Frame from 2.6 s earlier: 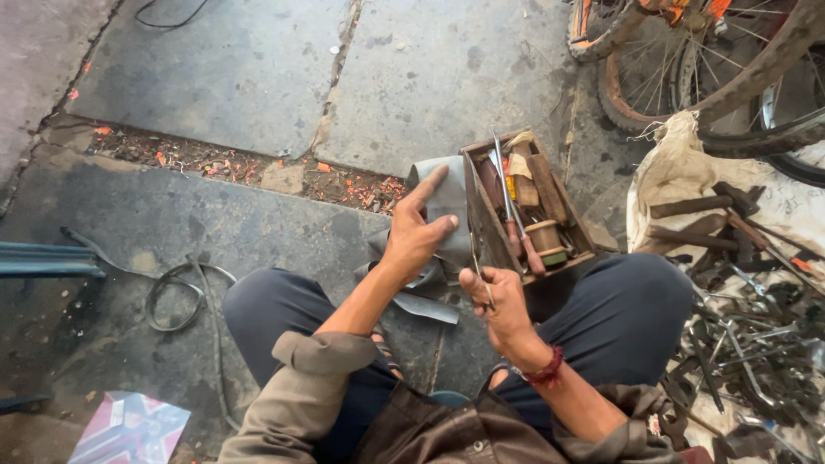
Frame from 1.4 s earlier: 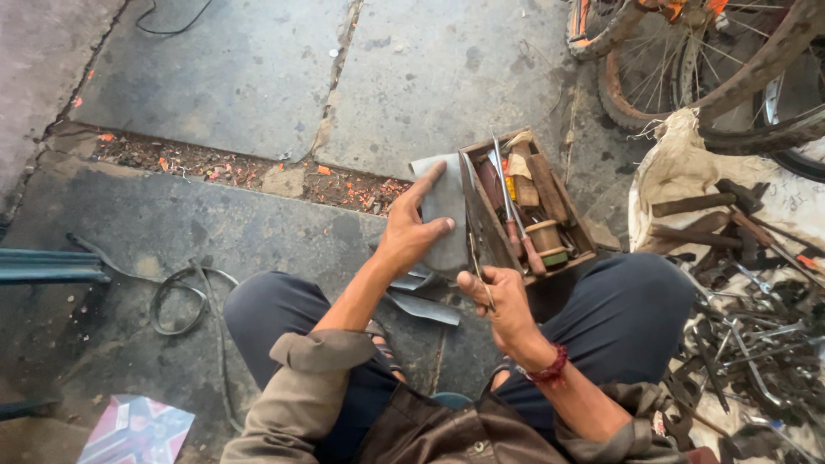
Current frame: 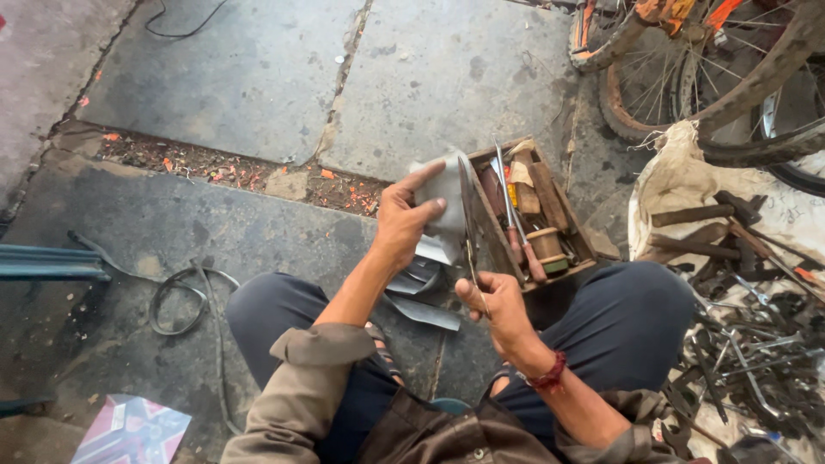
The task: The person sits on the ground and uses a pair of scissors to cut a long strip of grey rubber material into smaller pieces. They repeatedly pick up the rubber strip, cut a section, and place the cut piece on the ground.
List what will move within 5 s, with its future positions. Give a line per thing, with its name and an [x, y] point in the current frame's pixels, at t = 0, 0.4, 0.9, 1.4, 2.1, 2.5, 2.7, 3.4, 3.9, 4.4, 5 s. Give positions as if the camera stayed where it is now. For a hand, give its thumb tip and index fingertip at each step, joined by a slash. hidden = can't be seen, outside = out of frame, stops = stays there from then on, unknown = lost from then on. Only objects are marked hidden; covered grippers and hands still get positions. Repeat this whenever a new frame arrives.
large metal scissors: [469, 242] [478, 246] [474, 246] [473, 250] [474, 250] [480, 252] [485, 247] [472, 242] [476, 247] [476, 244] [487, 238]
wide grey rubber strip: [442, 222] [450, 213] [447, 207] [452, 209] [447, 208] [457, 215] [462, 218] [450, 228] [451, 225] [451, 221] [463, 232]
left hand: [445, 208]/[443, 166] [454, 228]/[446, 164] [450, 219]/[444, 166] [450, 230]/[450, 167] [451, 228]/[444, 165] [456, 240]/[455, 175] [461, 246]/[460, 183] [447, 212]/[452, 193] [450, 238]/[448, 175] [452, 237]/[447, 174] [461, 255]/[467, 190]
right hand: [460, 285]/[465, 299] [474, 278]/[470, 296] [464, 283]/[470, 298] [470, 283]/[463, 296] [467, 281]/[475, 299] [470, 275]/[468, 291] [478, 270]/[477, 291] [464, 277]/[468, 293] [472, 276]/[468, 295] [467, 279]/[474, 299] [485, 268]/[483, 288]

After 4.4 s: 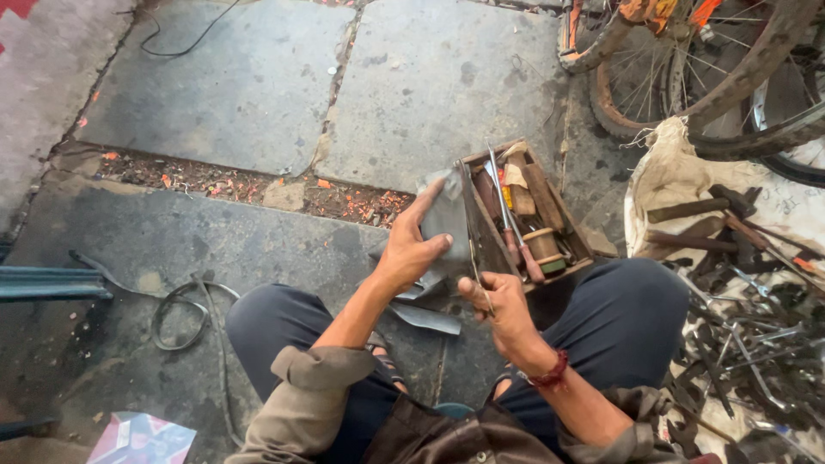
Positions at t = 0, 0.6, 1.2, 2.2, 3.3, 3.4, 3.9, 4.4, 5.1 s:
large metal scissors: [472, 247] [483, 241] [484, 249] [533, 227] [524, 219] [527, 220] [518, 234] [498, 256] [506, 271]
wide grey rubber strip: [446, 226] [453, 237] [448, 239] [414, 276] [332, 170] stops
thin grey rubber strip: hidden hidden hidden hidden [422, 159] [432, 177] [292, 36] [127, 313] [245, 229]
left hand: [447, 241]/[440, 179] [457, 259]/[461, 195] [457, 255]/[456, 193] [425, 242]/[429, 233] [435, 234]/[419, 222] [450, 211]/[430, 197] [274, 51]/outside outside [315, 216]/[309, 214]
right hand: [463, 283]/[472, 302] [481, 271]/[480, 291] [471, 276]/[478, 296] [521, 238]/[523, 256] [515, 242]/[506, 235] [518, 240]/[508, 224] [508, 252]/[503, 257] [493, 270]/[497, 279] [509, 287]/[505, 305]

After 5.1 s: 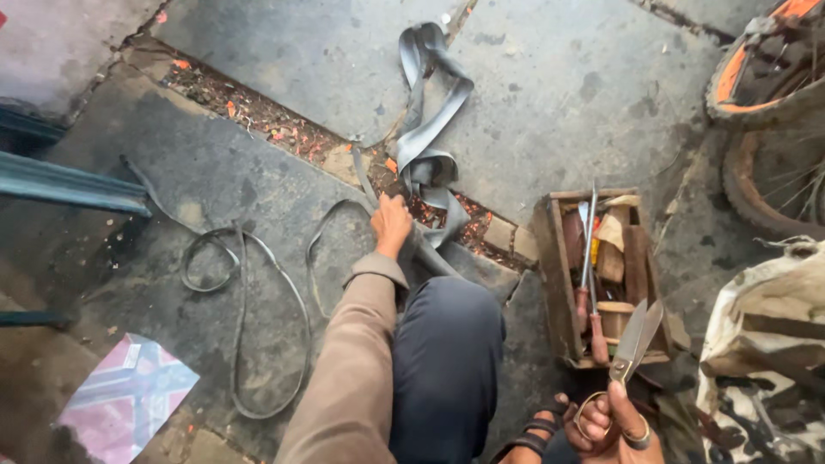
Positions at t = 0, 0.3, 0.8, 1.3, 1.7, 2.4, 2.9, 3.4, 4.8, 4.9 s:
large metal scissors: [623, 367] [639, 360] [605, 375] [606, 395] [625, 383] [624, 365] [632, 366] [627, 366] [613, 385] [616, 380]
wide grey rubber strip: [423, 139] [423, 139] [423, 139] [423, 139] [423, 139] [420, 158] [447, 13] outside [522, 147] [533, 143]
thin grey rubber strip: [338, 206] [396, 253] [204, 359] [212, 377] [221, 396] stops
left hand: [409, 206]/[403, 201] [365, 195]/[366, 197] [197, 326]/[156, 309] [403, 194]/[403, 157] [459, 266]/[436, 253] [461, 269]/[436, 256] [503, 120]/[493, 114] [440, 37]/[438, 44] [487, 238]/[471, 241] [481, 223]/[495, 218]
right hand: [620, 388]/[608, 408] [637, 382]/[623, 394] [610, 395]/[598, 420] [604, 416]/[593, 435] [604, 402]/[614, 378] [604, 394]/[625, 369] [612, 391]/[608, 358] [601, 386]/[594, 402] [586, 402]/[580, 418] [586, 400]/[583, 414]

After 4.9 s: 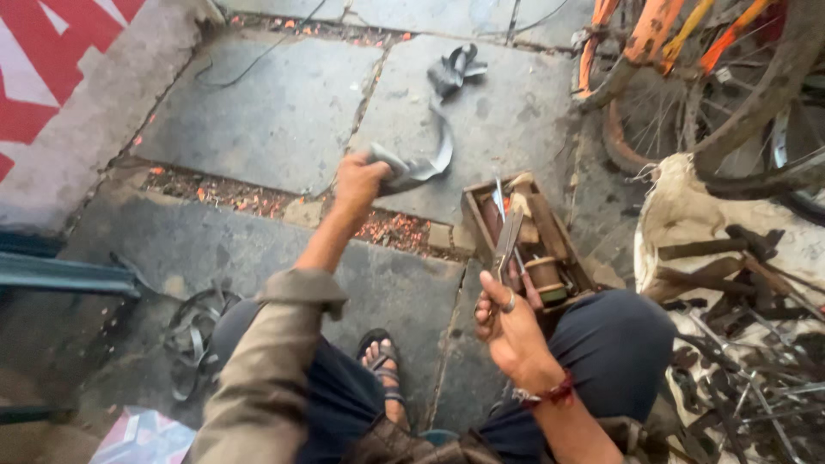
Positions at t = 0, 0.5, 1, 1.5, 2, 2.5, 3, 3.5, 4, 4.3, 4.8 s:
large metal scissors: [503, 258] [483, 277] [494, 264] [485, 253] [491, 221] [499, 219] [497, 214] [449, 275] stops
wide grey rubber strip: [438, 148] [446, 140] [468, 161] [471, 163] [472, 178] [406, 197] [408, 176] [386, 171] [405, 190] stops
left hand: [386, 174]/[396, 169] [400, 211]/[406, 207] [445, 276]/[447, 231] [434, 239]/[441, 215] [447, 252]/[454, 234] [431, 264]/[439, 230] [431, 240]/[426, 198] [408, 224]/[400, 178] [430, 245]/[427, 198] [422, 238]/[425, 196] [423, 244]/[424, 200]
right hand: [486, 279]/[489, 293] [469, 286]/[480, 306] [462, 293]/[478, 289] [464, 298]/[472, 298] [466, 266]/[473, 260] [466, 264]/[470, 249] [466, 262]/[477, 266] [448, 336]/[455, 335] [443, 328]/[453, 330] stops

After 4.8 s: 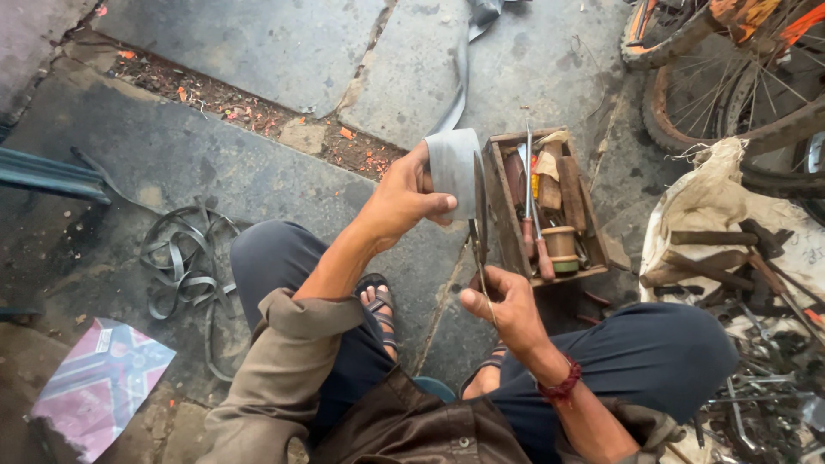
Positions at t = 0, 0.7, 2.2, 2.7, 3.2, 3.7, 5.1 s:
left hand: [453, 201]/[457, 148] [457, 203]/[459, 150] [468, 200]/[462, 153] [459, 186]/[442, 147] [450, 196]/[445, 135] [454, 218]/[466, 141] [463, 221]/[472, 144]

